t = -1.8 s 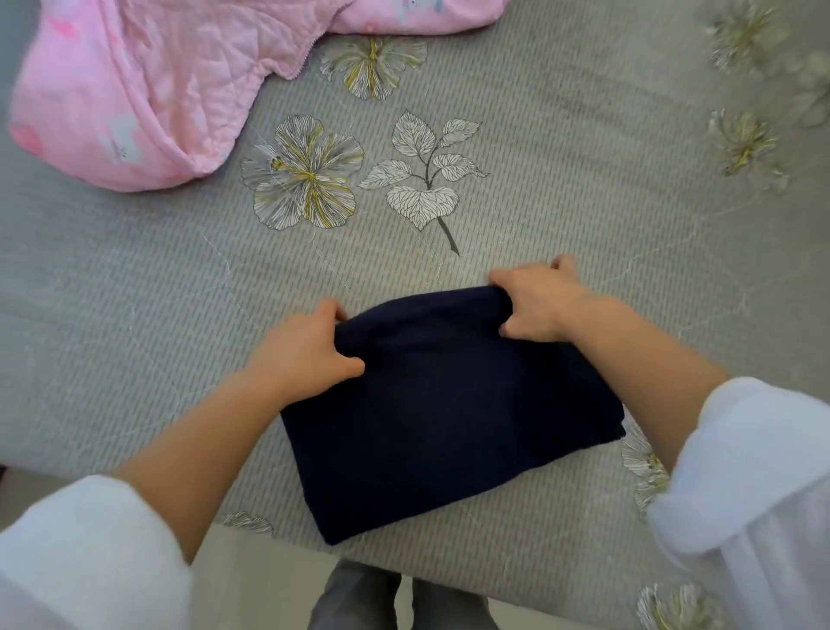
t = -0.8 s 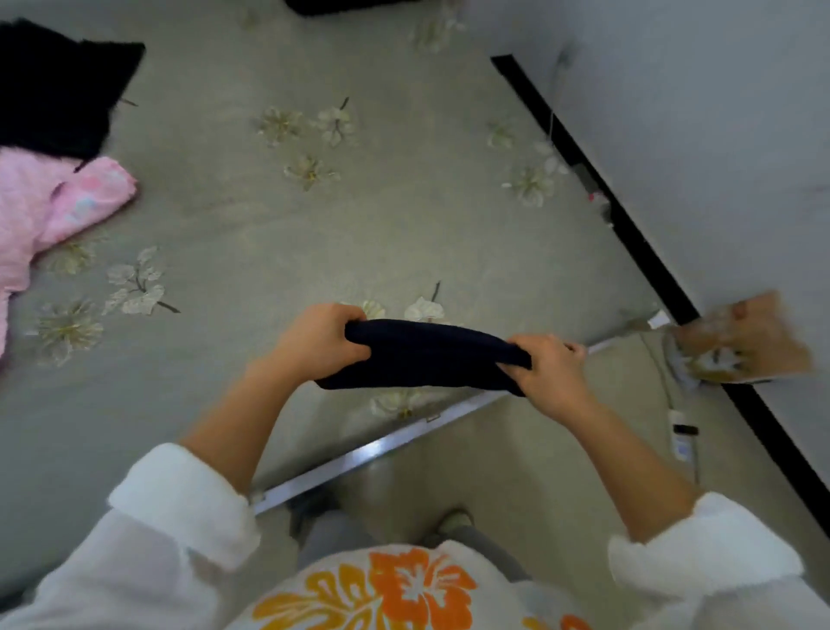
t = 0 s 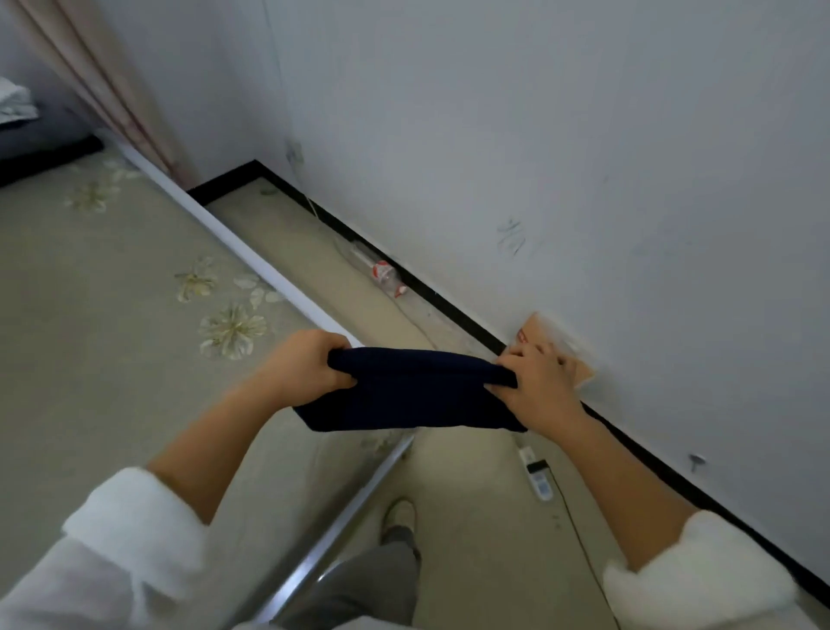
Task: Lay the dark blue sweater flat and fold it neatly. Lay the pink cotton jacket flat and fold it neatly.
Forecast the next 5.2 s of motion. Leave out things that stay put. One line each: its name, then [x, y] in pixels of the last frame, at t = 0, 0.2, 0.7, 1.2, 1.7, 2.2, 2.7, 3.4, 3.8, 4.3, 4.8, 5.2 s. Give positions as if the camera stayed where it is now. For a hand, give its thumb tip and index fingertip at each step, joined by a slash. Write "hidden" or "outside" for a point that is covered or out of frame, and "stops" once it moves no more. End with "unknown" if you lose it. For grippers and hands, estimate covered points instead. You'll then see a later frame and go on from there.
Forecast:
dark blue sweater: [415, 390] [445, 313] [459, 211] [386, 166] [229, 107] [125, 56] outside outside outside stops
left hand: [352, 379]/[350, 373] [396, 299]/[392, 294] [424, 202]/[420, 202] [351, 160]/[347, 158] [184, 101]/[181, 101] [64, 49]/[59, 49] outside outside outside outside [1, 86]/outside [114, 119]/[110, 141]
right hand: [487, 374]/[488, 362] [511, 299]/[508, 290] [508, 185]/[502, 183] [415, 130]/[410, 131] [258, 77]/[255, 78] [140, 19]/[137, 23] outside outside outside outside [20, 72]/[2, 81] [85, 99]/[59, 116]

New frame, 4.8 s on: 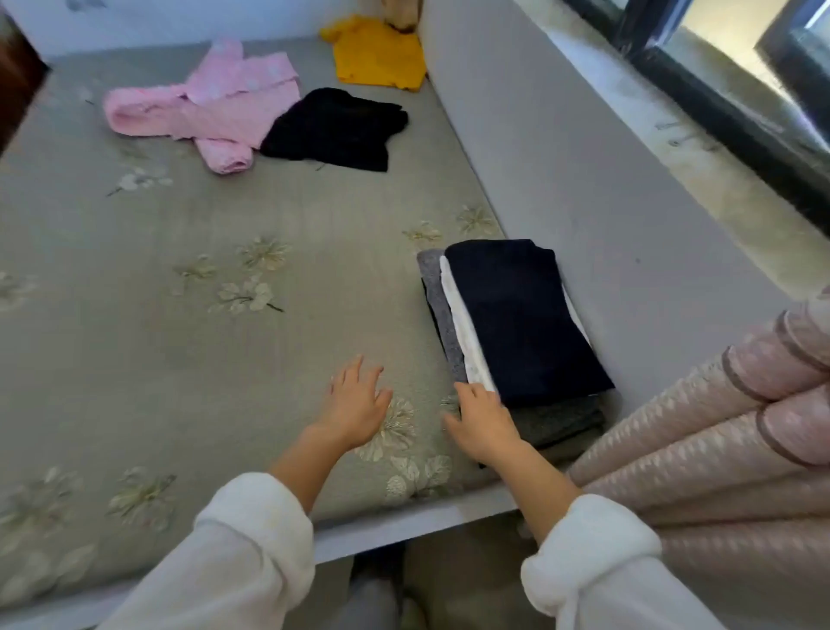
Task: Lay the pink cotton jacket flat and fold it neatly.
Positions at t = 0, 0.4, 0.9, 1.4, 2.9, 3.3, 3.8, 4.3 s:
left hand: [386, 383]/[377, 361] [132, 524]/[127, 498] outside outside outside outside outside [8, 78]/[29, 81]
right hand: [444, 410]/[457, 383] [225, 493]/[244, 442] outside outside outside outside outside [30, 110]/[57, 117]

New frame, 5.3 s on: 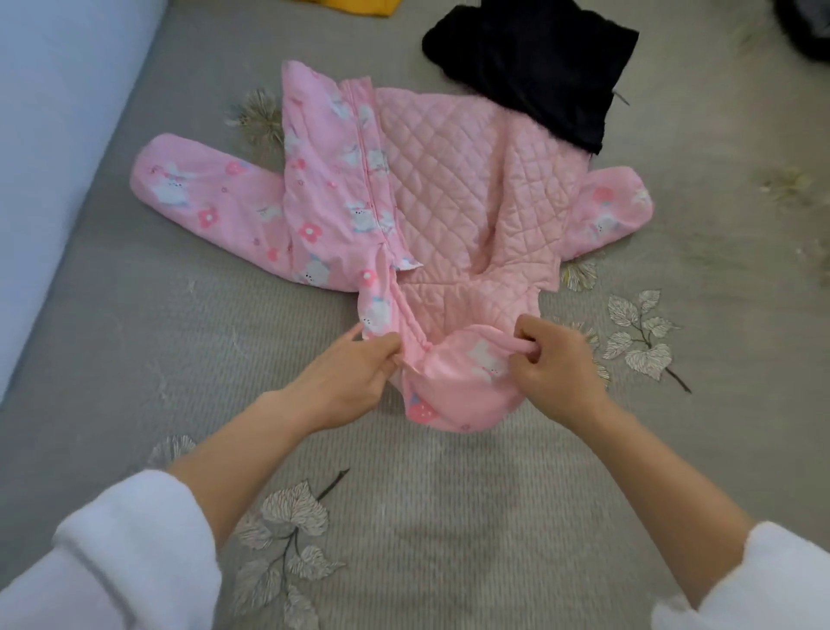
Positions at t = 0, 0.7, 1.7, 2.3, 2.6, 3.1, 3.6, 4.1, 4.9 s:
pink hooded cotton jacket: [421, 227] [404, 368] [385, 349] stops
left hand: [398, 354]/[388, 368] [378, 475]/[364, 427] [357, 471]/[357, 421] [398, 422]/[394, 382] [435, 442]/[432, 394] [428, 439]/[433, 394] [182, 366]/[170, 385] [355, 382]/[346, 336] [297, 575]/[339, 501]
right hand: [520, 354]/[532, 359] [514, 425]/[529, 432] [425, 460]/[424, 426] [544, 422]/[544, 438] [565, 372]/[573, 359] [428, 371]/[421, 339] [392, 380]/[402, 335] [389, 379]/[399, 335] [509, 559]/[465, 504]

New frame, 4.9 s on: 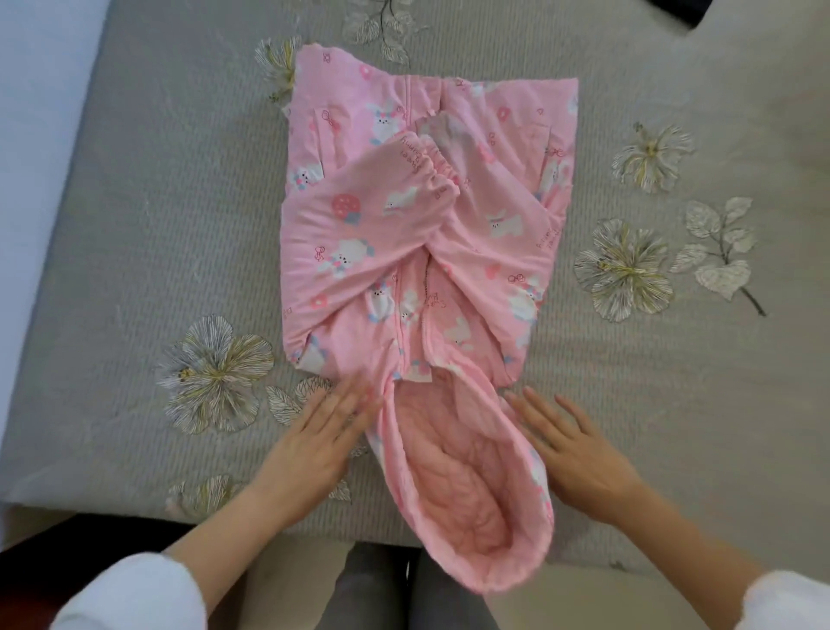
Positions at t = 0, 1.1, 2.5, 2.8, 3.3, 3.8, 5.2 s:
pink hooded cotton jacket: [421, 253] [428, 321] [429, 318] [448, 358] [454, 337] [463, 335] [510, 401]
left hand: [332, 452]/[374, 389] [452, 392]/[462, 327] [434, 331]/[425, 264] [422, 393]/[444, 355] [281, 229]/[312, 228] [417, 330]/[405, 285] [389, 344]/[361, 333]
right hand: [540, 459]/[501, 404] [486, 336]/[506, 306] [483, 413]/[458, 385] [509, 417]/[497, 407] [504, 273]/[510, 260] [513, 315]/[512, 277] [647, 417]/[675, 421]

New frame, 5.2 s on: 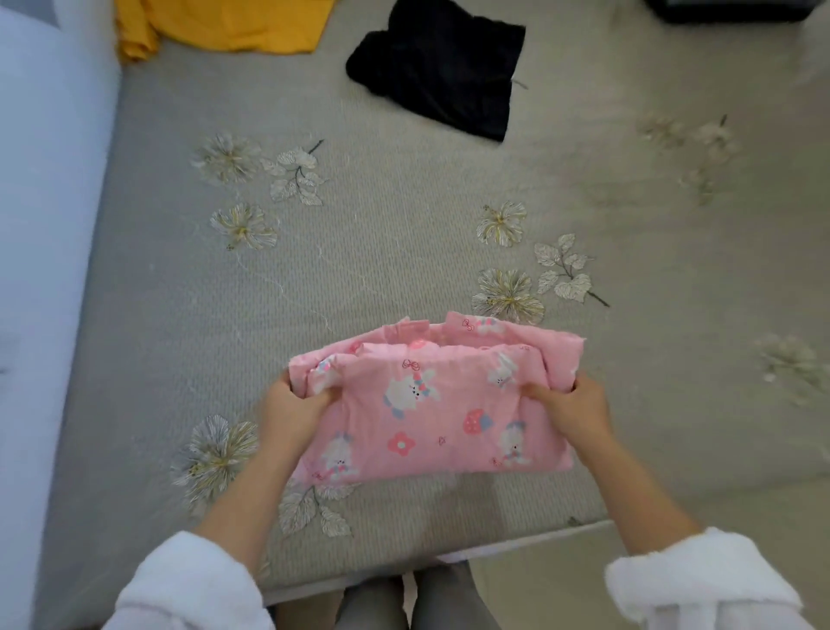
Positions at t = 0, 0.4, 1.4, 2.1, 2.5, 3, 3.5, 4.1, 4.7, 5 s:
pink hooded cotton jacket: [434, 403] [565, 440] outside outside outside outside outside outside outside outside
left hand: [342, 383]/[324, 384] [466, 379]/[439, 350] outside outside outside outside outside outside outside outside
right hand: [522, 387]/[541, 385] [694, 478]/[730, 489] outside outside outside outside outside outside outside outside

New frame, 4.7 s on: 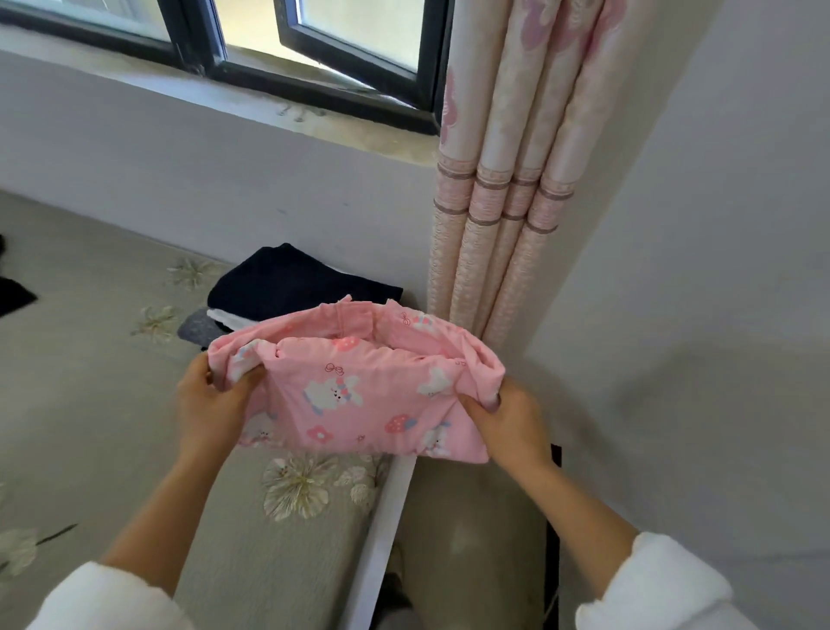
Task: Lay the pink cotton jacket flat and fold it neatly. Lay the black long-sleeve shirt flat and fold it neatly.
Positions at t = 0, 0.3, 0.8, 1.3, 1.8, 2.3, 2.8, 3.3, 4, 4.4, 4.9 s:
pink hooded cotton jacket: [361, 383] [327, 277] [301, 251] [304, 275] [304, 275] [304, 275] [304, 275] [304, 275] hidden hidden hidden
left hand: [264, 364]/[245, 355] [244, 247]/[222, 240] [247, 187]/[233, 175] [280, 257]/[267, 249] [281, 277]/[266, 267] [272, 288]/[254, 275] [197, 467]/[164, 456] unknown
right hand: [461, 388]/[476, 379] [412, 287]/[426, 280] [369, 263]/[377, 267] [312, 285]/[314, 264] [313, 304]/[315, 284] [330, 297]/[327, 275] [287, 430]/[272, 388] outside unknown

